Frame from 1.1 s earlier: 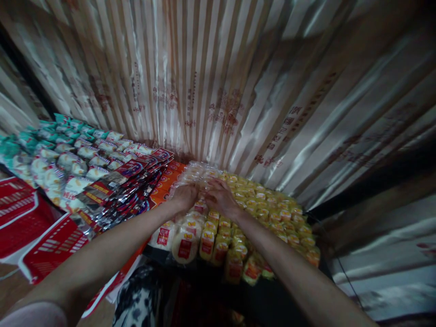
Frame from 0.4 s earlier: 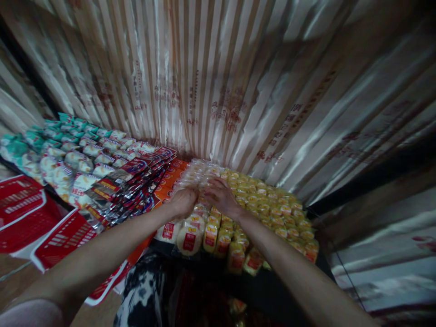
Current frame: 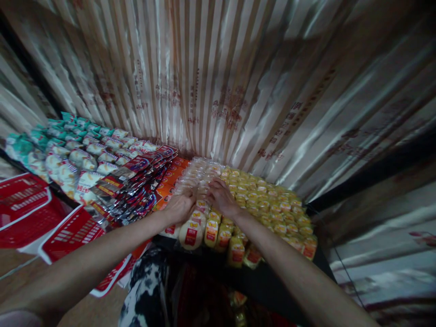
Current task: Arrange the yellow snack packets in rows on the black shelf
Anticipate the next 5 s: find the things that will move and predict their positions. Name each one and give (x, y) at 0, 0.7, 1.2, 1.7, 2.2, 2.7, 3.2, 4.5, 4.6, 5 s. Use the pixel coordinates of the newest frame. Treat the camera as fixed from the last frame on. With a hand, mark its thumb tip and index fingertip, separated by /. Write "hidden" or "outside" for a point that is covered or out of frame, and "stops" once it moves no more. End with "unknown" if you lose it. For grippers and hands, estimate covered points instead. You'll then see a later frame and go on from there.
left hand: (195, 204)/(194, 203) (192, 201)/(197, 193) (186, 235)/(191, 222) (185, 230)/(188, 230) (186, 235)/(190, 230) (190, 237)/(192, 232) (189, 239)/(195, 232) (230, 264)/(239, 247) (228, 259)/(233, 240) (229, 262)/(235, 242)
right hand: (207, 196)/(207, 197) (205, 204)/(203, 204) (203, 203)/(202, 203) (195, 218)/(200, 219) (194, 218)/(196, 221) (195, 213)/(195, 214) (236, 239)/(231, 227) (249, 262)/(268, 247) (246, 261)/(266, 246) (250, 261)/(265, 246)

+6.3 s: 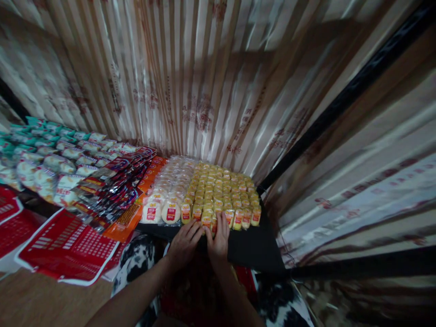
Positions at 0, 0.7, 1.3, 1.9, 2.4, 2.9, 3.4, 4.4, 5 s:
left hand: (197, 240)/(204, 229) (206, 237)/(211, 225) (206, 230)/(210, 221) (206, 232)/(210, 223) (199, 235)/(205, 224) (199, 236)/(201, 220) (195, 234)/(198, 219) (223, 249)/(227, 238) (231, 245)/(237, 227)
right hand: (208, 226)/(218, 213) (216, 231)/(224, 218) (215, 228)/(220, 216) (214, 229)/(223, 217) (214, 229)/(221, 217) (213, 229)/(221, 217) (214, 229)/(222, 217) (229, 231)/(228, 220) (232, 218)/(230, 211)

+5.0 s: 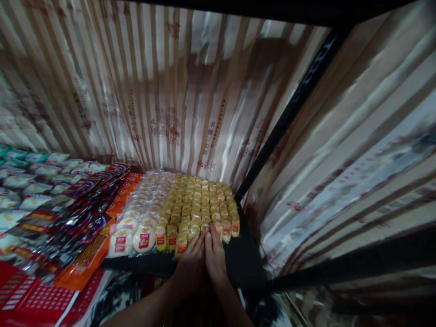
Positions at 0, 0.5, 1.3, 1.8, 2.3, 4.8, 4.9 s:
left hand: (210, 264)/(214, 242) (211, 262)/(215, 241) (208, 261)/(211, 243) (208, 261)/(211, 242) (201, 274)/(208, 261) (187, 316)/(182, 279) (189, 310)/(186, 278)
right hand: (208, 233)/(208, 224) (204, 224)/(210, 216) (213, 232)/(219, 221) (212, 229)/(218, 219) (215, 229)/(219, 215) unknown

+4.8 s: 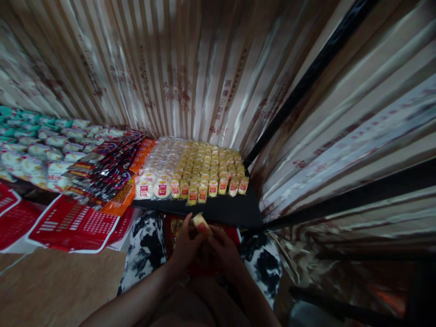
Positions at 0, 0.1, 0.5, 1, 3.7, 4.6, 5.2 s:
yellow snack packet: (202, 224) (207, 224) (214, 220) (222, 202) (212, 193) stops
yellow snack packet: hidden hidden hidden hidden hidden (225, 207) (222, 191)
left hand: (200, 236)/(195, 216) (201, 232)/(199, 215) (211, 226)/(212, 224) (212, 217)/(215, 209) (194, 234)/(194, 230) (217, 223)/(221, 211) (222, 212)/(224, 197)

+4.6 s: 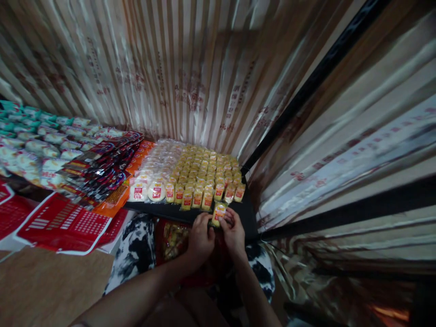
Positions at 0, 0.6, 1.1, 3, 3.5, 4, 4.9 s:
yellow snack packet: (219, 214) (218, 195) stops
yellow snack packet: hidden hidden hidden hidden (191, 256) (205, 232) (215, 202)
left hand: (210, 230)/(215, 218) (216, 219)/(219, 203) (216, 217)/(221, 202) unknown
right hand: (220, 217)/(225, 210) (220, 201)/(222, 194) (221, 200)/(221, 194) (187, 243)/(185, 238) (194, 250)/(188, 243) (207, 237)/(209, 228) (218, 207)/(220, 197)

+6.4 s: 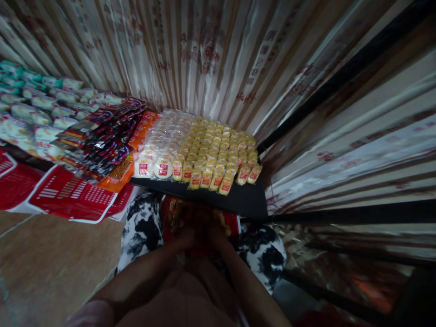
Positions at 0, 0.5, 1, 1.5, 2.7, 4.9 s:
yellow snack packet: hidden hidden (209, 220) (221, 213) (235, 180) (238, 177)

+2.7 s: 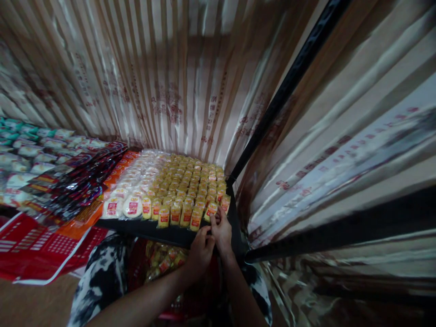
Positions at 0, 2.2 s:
left hand: (212, 237)/(214, 229) (174, 279)/(179, 273)

